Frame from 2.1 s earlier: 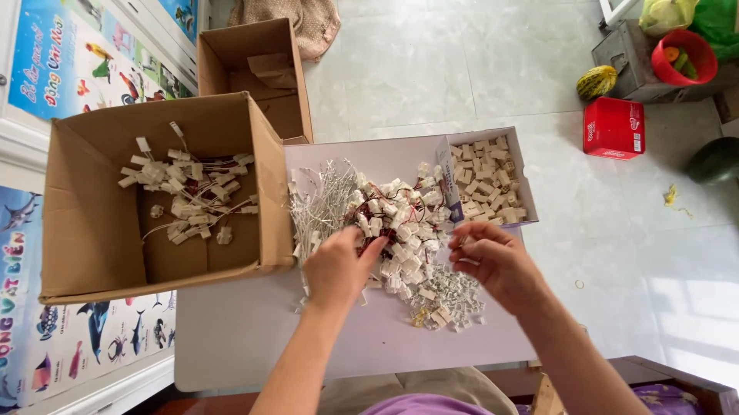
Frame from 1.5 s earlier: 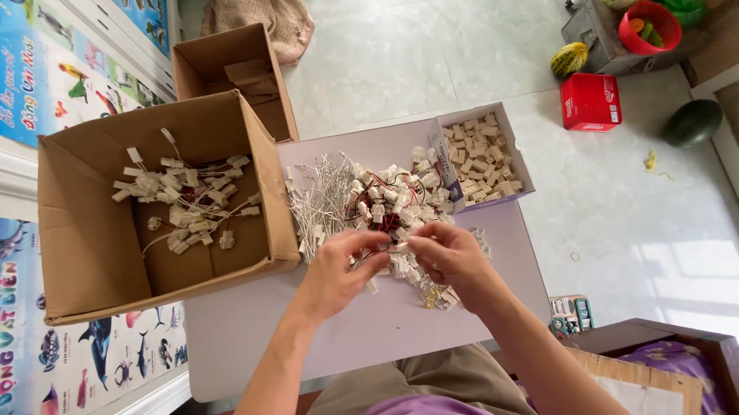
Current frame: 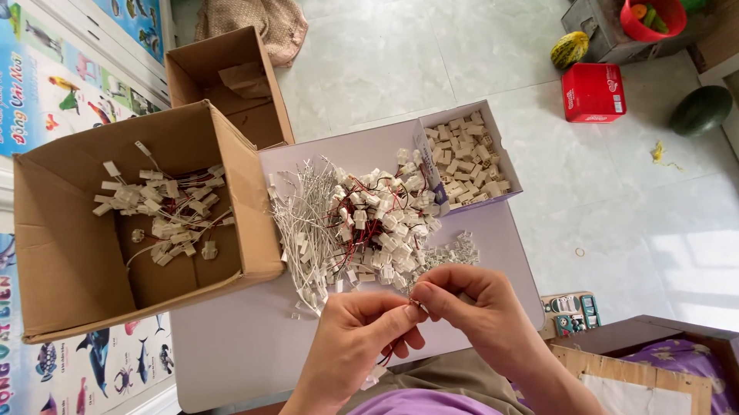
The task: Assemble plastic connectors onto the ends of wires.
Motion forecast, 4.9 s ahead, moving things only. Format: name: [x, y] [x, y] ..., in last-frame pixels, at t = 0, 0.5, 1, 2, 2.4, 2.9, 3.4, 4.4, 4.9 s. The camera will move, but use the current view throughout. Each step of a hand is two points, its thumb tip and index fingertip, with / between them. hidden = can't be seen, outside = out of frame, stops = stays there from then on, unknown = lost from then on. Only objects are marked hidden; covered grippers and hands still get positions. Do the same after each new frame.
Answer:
red and black wire with white plug: [390, 349] [411, 311] [405, 315] [415, 321] [416, 319] [417, 317] [416, 326] [412, 337] [411, 333]
white plastic connector housing: [448, 307] [439, 309] [431, 311] [422, 310] [416, 312] [421, 310] [441, 303] [424, 318] [430, 307]
left hand: [410, 309]/[424, 316] [415, 323]/[425, 331] [397, 322]/[396, 336] [410, 330]/[405, 344] [415, 323]/[409, 330] [413, 319]/[417, 334] [397, 303]/[400, 307] [404, 306]/[401, 300] [408, 314]/[405, 313]
right hand: [424, 291]/[415, 297] [430, 298]/[423, 302] [438, 310]/[417, 278] [430, 305]/[424, 298] [435, 306]/[425, 295] [439, 303]/[429, 295] [456, 295]/[448, 290] [428, 307]/[417, 311] [421, 307]/[412, 311]

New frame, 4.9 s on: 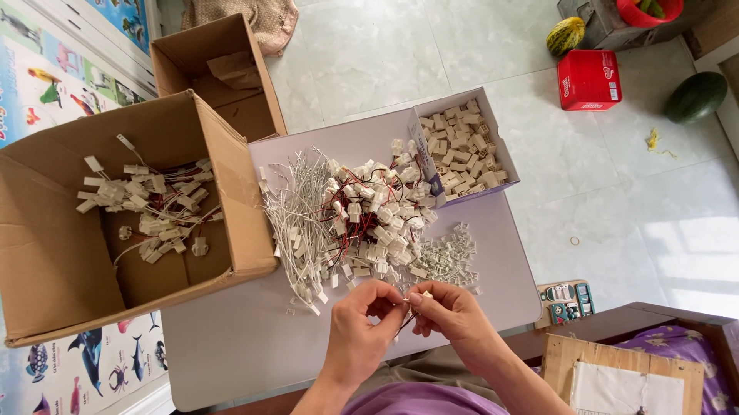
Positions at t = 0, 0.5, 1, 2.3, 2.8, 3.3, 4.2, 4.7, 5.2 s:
red and black wire with white plug: [405, 323] [396, 321] [386, 319] [386, 329] [395, 315] [396, 317] [354, 353] [375, 376] [395, 321]
white plastic connector housing: [425, 297] [410, 306] [407, 310] [401, 323] [420, 299] [421, 300] [361, 333] [379, 338] [412, 294]
white wire with white plug: hidden hidden hidden hidden hidden hidden [316, 304] [348, 297] [354, 332]
left hand: [403, 305]/[400, 303] [402, 313]/[403, 299] [404, 321]/[395, 309] [398, 327]/[397, 316] [389, 261]/[370, 253] [360, 283]/[351, 283] [308, 294]/[312, 300] [338, 292]/[345, 290] [368, 294]/[371, 299]
right hand: [415, 297]/[407, 301] [416, 299]/[405, 308] [421, 298]/[416, 298] [409, 313]/[409, 316] [429, 280]/[418, 292] [427, 279]/[418, 294] [348, 313]/[340, 311] [359, 314]/[354, 338] [399, 268]/[376, 265]

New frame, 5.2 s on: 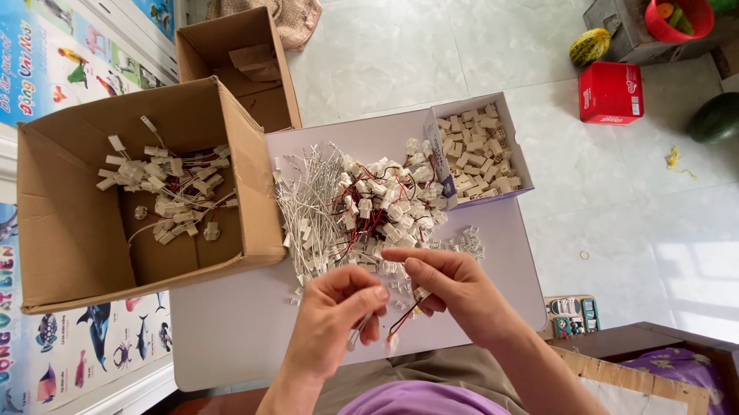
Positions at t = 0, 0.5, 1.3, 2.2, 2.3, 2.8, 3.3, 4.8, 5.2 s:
red and black wire with white plug: [402, 319] [397, 316] [396, 300] [388, 286] [385, 290] [374, 278] hidden hidden [390, 306]
white plastic connector housing: [420, 294] [418, 291] [415, 292] [419, 288] [412, 290] [399, 300] [402, 298] [412, 298] [411, 289]
white wire with white plug: [360, 327] [386, 301] [392, 312] [367, 310] [370, 315] [369, 314] [368, 311] [397, 318] [388, 312]
left hand: [377, 290]/[380, 296] [387, 302]/[385, 315] [389, 322]/[377, 333] [383, 323]/[379, 306] [391, 322]/[384, 306] [391, 301]/[390, 303] [393, 302]/[390, 302] [403, 296]/[404, 284] [407, 304]/[401, 287]
right hand: [410, 267]/[387, 263] [409, 269]/[397, 280] [424, 273]/[404, 285] [435, 276]/[417, 274] [424, 282]/[410, 279] [403, 295]/[395, 291] [415, 288]/[404, 286] [415, 280]/[409, 294] [424, 275]/[423, 280]

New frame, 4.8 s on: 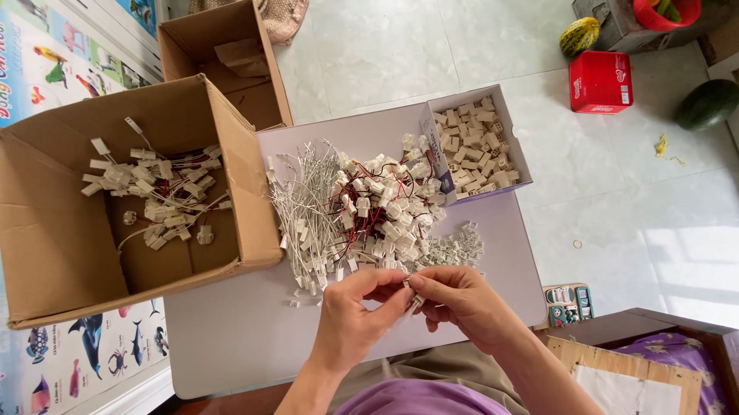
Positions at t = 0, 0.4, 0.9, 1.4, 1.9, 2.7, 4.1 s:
red and black wire with white plug: hidden [394, 307] [325, 296] [251, 284] [172, 271] stops
white plastic connector housing: [416, 297] [415, 288] [411, 291] [311, 278] [204, 264] stops
white wire with white plug: [401, 318] [392, 312] [399, 340] [283, 299] [163, 257] stops
red and black wire with white plug: hidden hidden hidden [386, 195] [393, 233] [400, 325] [435, 309]
left hand: [406, 295]/[406, 282] [410, 302]/[403, 286] [408, 299]/[405, 285] [215, 217]/[189, 194] [389, 250]/[396, 249] [411, 293]/[416, 291] [428, 319]/[426, 325]
right hand: [417, 278]/[411, 291] [426, 271]/[425, 277] [420, 274]/[419, 284] [391, 204]/[385, 186] [405, 233]/[405, 226] [440, 267]/[421, 263] [457, 280]/[439, 274]

